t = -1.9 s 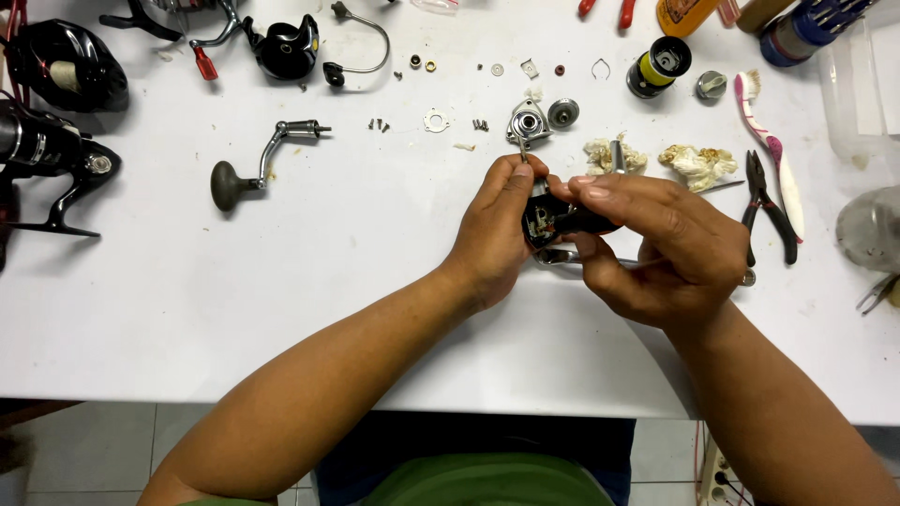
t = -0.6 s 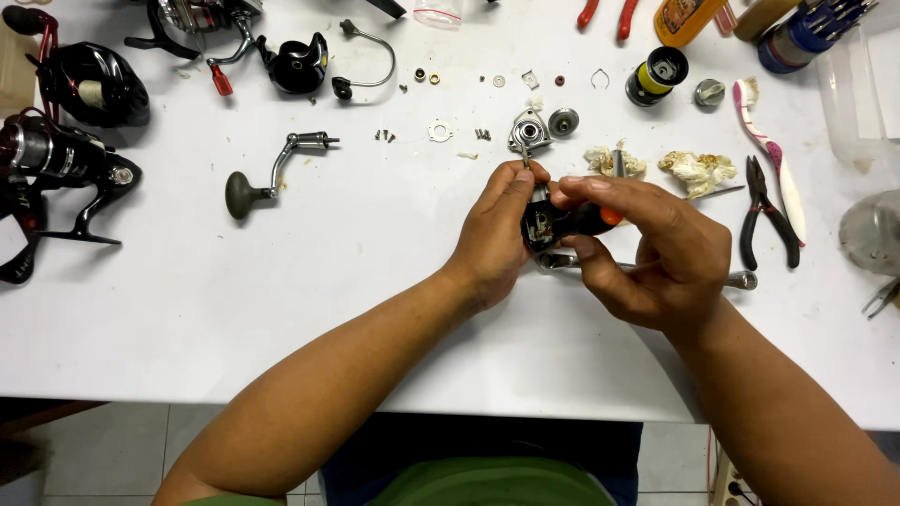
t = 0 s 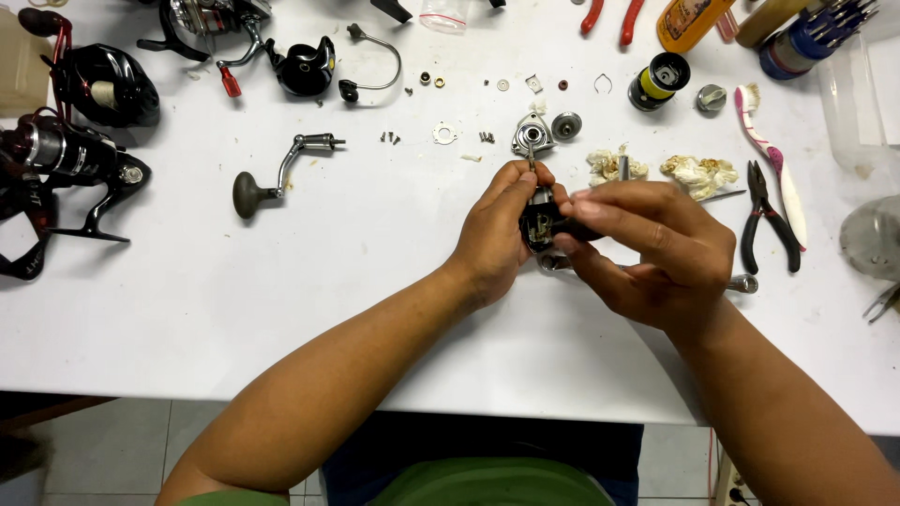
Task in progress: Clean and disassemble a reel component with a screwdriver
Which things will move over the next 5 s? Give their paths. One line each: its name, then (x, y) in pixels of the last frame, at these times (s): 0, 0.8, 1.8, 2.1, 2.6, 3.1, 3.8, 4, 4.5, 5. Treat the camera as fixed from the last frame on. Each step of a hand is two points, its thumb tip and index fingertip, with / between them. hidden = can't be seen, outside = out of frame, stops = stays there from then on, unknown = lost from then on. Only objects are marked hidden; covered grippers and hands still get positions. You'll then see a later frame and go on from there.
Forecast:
open reel body with silver foot: (541, 226) (544, 226) (543, 226) (543, 227) (544, 225) (543, 218) (541, 215) (545, 214) (517, 193) (482, 169)
black and orange screwdriver: (579, 229) (579, 221) (576, 230) (578, 229) (603, 209) (589, 245) (623, 214) (633, 205) (658, 182) hidden
thin metal reel shaft: (532, 162) (532, 160) (531, 160) (532, 161) (531, 161) (529, 162) (526, 160) (529, 158) (490, 135) (445, 109)
left hand: (532, 173)/(546, 183) (532, 176)/(547, 185) (531, 172)/(547, 183) (531, 173)/(547, 182) (530, 170)/(548, 183) (528, 173)/(547, 174) (525, 173)/(545, 172) (528, 174)/(549, 177) (494, 149)/(511, 152) (448, 130)/(469, 121)
right hand: (563, 239)/(584, 207) (573, 234)/(590, 194) (559, 238)/(583, 215) (569, 244)/(581, 211) (600, 223)/(620, 172) (548, 226)/(556, 224) (547, 232)/(560, 218) (546, 233)/(560, 226) (622, 165)/(625, 161) (600, 131)/(603, 129)

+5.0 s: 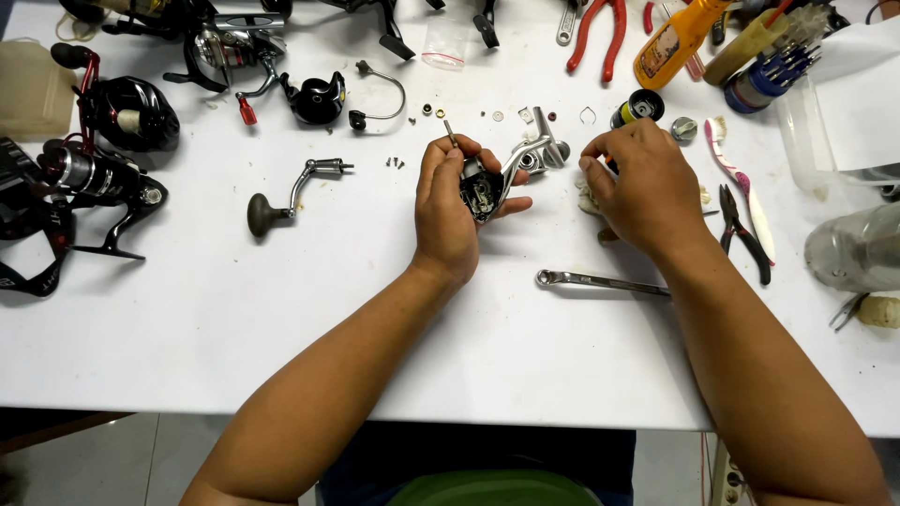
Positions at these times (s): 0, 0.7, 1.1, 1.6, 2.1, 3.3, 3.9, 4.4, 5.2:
open reel body with silver foot: (485, 190) (489, 191) (490, 194) (510, 205) (510, 208) (525, 210) (549, 252) (559, 274) (557, 274)
thin metal reel shaft: (451, 136) (455, 138) (456, 140) (488, 147) (487, 149) (501, 149) (563, 187) (584, 222) (578, 226)
small crumpled stained tissue: (589, 197) (664, 194) (700, 178) (828, 123) hidden (819, 162) stops
large crumpled stained tissue: hidden (676, 201) (708, 173) (837, 122) hidden (838, 126) stops
left hand: (455, 155)/(473, 147) (457, 155)/(476, 155) (461, 157)/(480, 156) (489, 165)/(506, 169) (489, 167)/(507, 170) (504, 166)/(523, 171) (550, 192)/(554, 209) (559, 209)/(565, 235) (564, 215)/(559, 233)
right hand: (590, 157)/(592, 155) (676, 181)/(673, 177) (729, 149)/(725, 142) (875, 117)/(893, 98) (848, 59)/(850, 59) (639, 190)/(629, 155) (634, 184)/(631, 164) (601, 200)/(578, 206) (592, 208)/(583, 223)

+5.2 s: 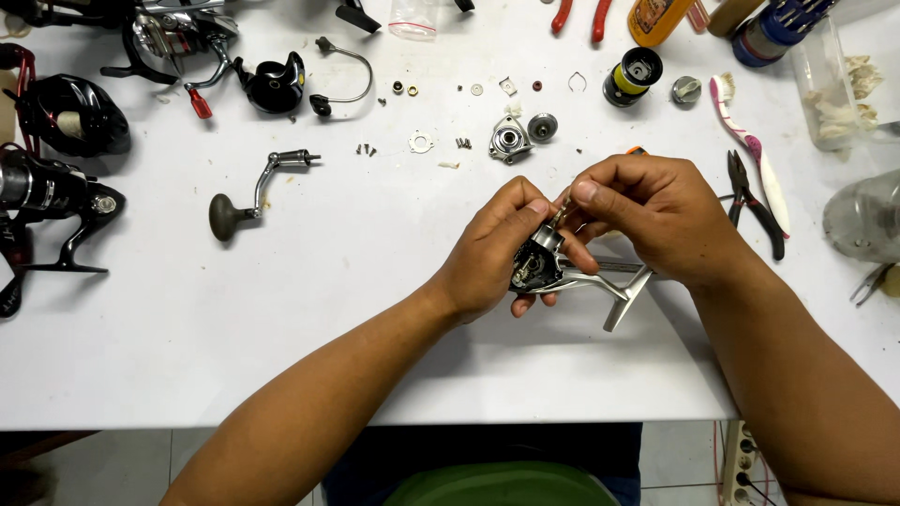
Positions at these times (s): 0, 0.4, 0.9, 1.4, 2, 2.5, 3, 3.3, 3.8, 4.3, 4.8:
open reel body with silver foot: (541, 268) (540, 268) (542, 268) (543, 271) (543, 272) (522, 271) (514, 298) stops
black and orange screwdriver: (636, 150) (636, 150) (636, 150) (636, 150) (636, 150) (636, 150) (636, 150) (636, 150) (636, 150) (680, 130) (656, 153)
thin metal reel shaft: (562, 214) (564, 209) (568, 204) (579, 195) (590, 187) (616, 147) (591, 178) (574, 189) (543, 174) (539, 174) (548, 184)
left hand: (546, 203)/(542, 222) (545, 202)/(541, 222) (546, 202)/(542, 222) (551, 206)/(546, 225) (554, 208)/(548, 227) (533, 206)/(519, 232) (521, 227)/(508, 231) (548, 191)/(542, 185) (545, 196)/(552, 178) (543, 187)/(548, 175) (554, 200)/(566, 180)
right hand: (577, 192)/(568, 209) (580, 186)/(572, 198) (588, 176)/(578, 192) (609, 154)/(593, 177) (630, 135)/(613, 158) (680, 111)/(659, 125) (646, 135)/(628, 155) (621, 147)/(604, 160) (674, 156)/(683, 139) (663, 147)/(665, 109) (656, 169)/(649, 140)

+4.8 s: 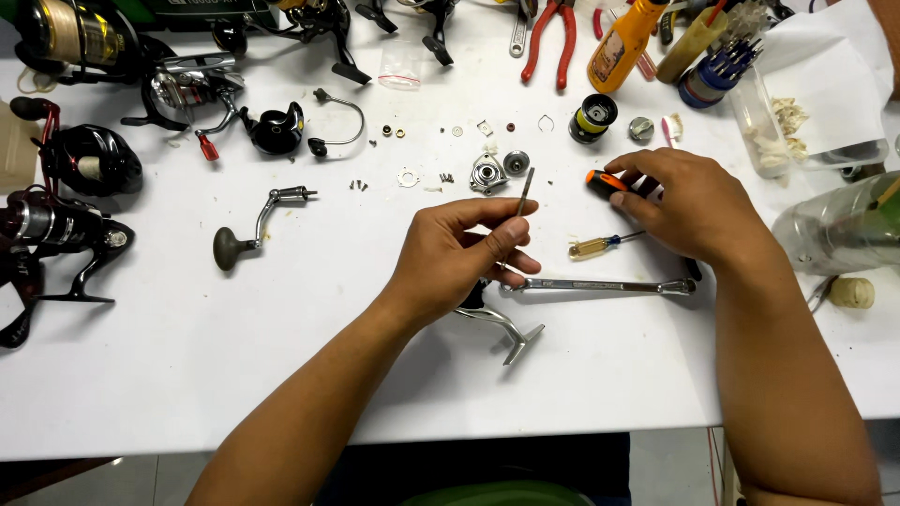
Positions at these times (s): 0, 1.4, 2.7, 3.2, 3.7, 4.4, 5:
thin metal reel shaft: (519, 214) (519, 219) (513, 217) (515, 222) (523, 231) (538, 249) (538, 246)
long amber-handled screwdriver: (616, 239) (616, 239) (616, 239) (593, 240) (653, 138) (659, 148) (650, 141)
left hand: (524, 227)/(535, 210) (527, 234)/(533, 207) (520, 224)/(529, 202) (521, 227)/(535, 209) (528, 236)/(541, 216) (543, 255)/(555, 227) (546, 254)/(556, 233)
right hand: (618, 199)/(610, 174) (664, 188)/(654, 172) (621, 223)/(618, 213) (604, 249)/(591, 239) (650, 155)/(656, 110) (582, 187)/(648, 163) (570, 191)/(633, 162)

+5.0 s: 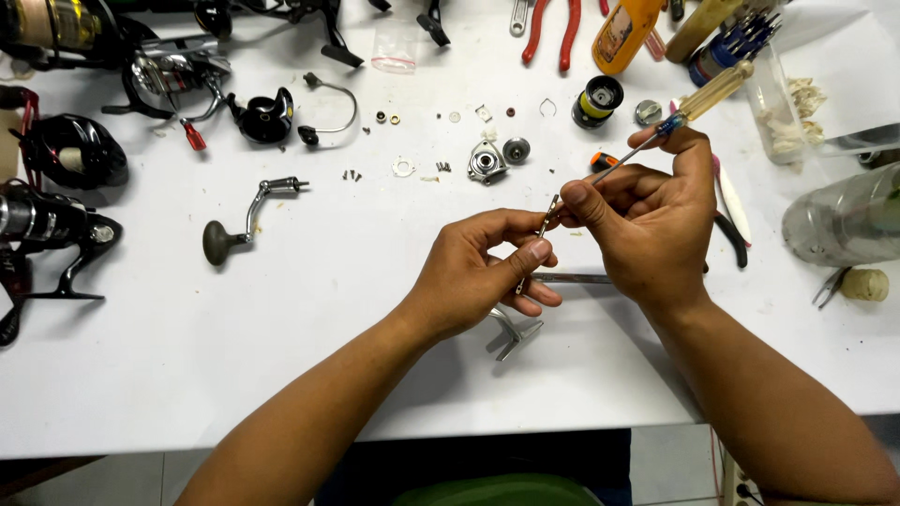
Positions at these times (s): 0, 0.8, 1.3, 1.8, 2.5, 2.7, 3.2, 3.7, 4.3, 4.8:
thin metal reel shaft: (539, 242) (538, 243) (540, 242) (542, 242) (543, 241) (541, 241) (545, 244) (561, 270) (561, 266) (557, 261)
long amber-handled screwdriver: (660, 134) (680, 139) (678, 151) (688, 156) (702, 167) (699, 168) (701, 166) (751, 180) (749, 186) (741, 191)
left hand: (547, 250)/(558, 228) (546, 251)/(558, 229) (547, 252)/(557, 233) (548, 254)/(560, 235) (554, 258)/(559, 232) (554, 258)/(555, 231) (556, 260)/(560, 233) (567, 282)/(588, 257) (562, 276)/(587, 255) (560, 275)/(585, 252)
right hand: (571, 184)/(639, 152) (584, 181)/(656, 159) (584, 191)/(653, 168) (586, 191)/(664, 175) (590, 197)/(670, 181) (586, 197)/(666, 181) (594, 196)/(668, 181) (654, 210)/(717, 194) (624, 213)/(713, 196) (614, 215)/(705, 202)

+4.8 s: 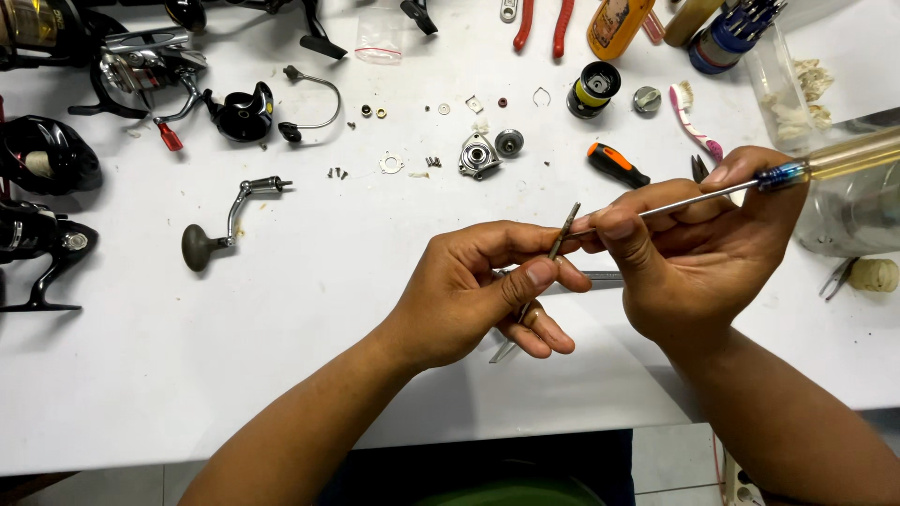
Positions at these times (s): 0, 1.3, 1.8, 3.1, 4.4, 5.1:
long amber-handled screwdriver: (755, 181) (754, 229) (758, 248) (794, 231) (754, 240) (754, 248)
left hand: (554, 273)/(581, 246) (557, 275)/(572, 238) (556, 274)/(570, 241) (561, 284)/(563, 236) (560, 283)/(553, 246) (563, 286)/(553, 244)
right hand: (612, 208)/(711, 192) (608, 225)/(709, 221) (611, 239)/(715, 231) (660, 211)/(750, 219) (601, 231)/(704, 227) (605, 239)/(707, 232)

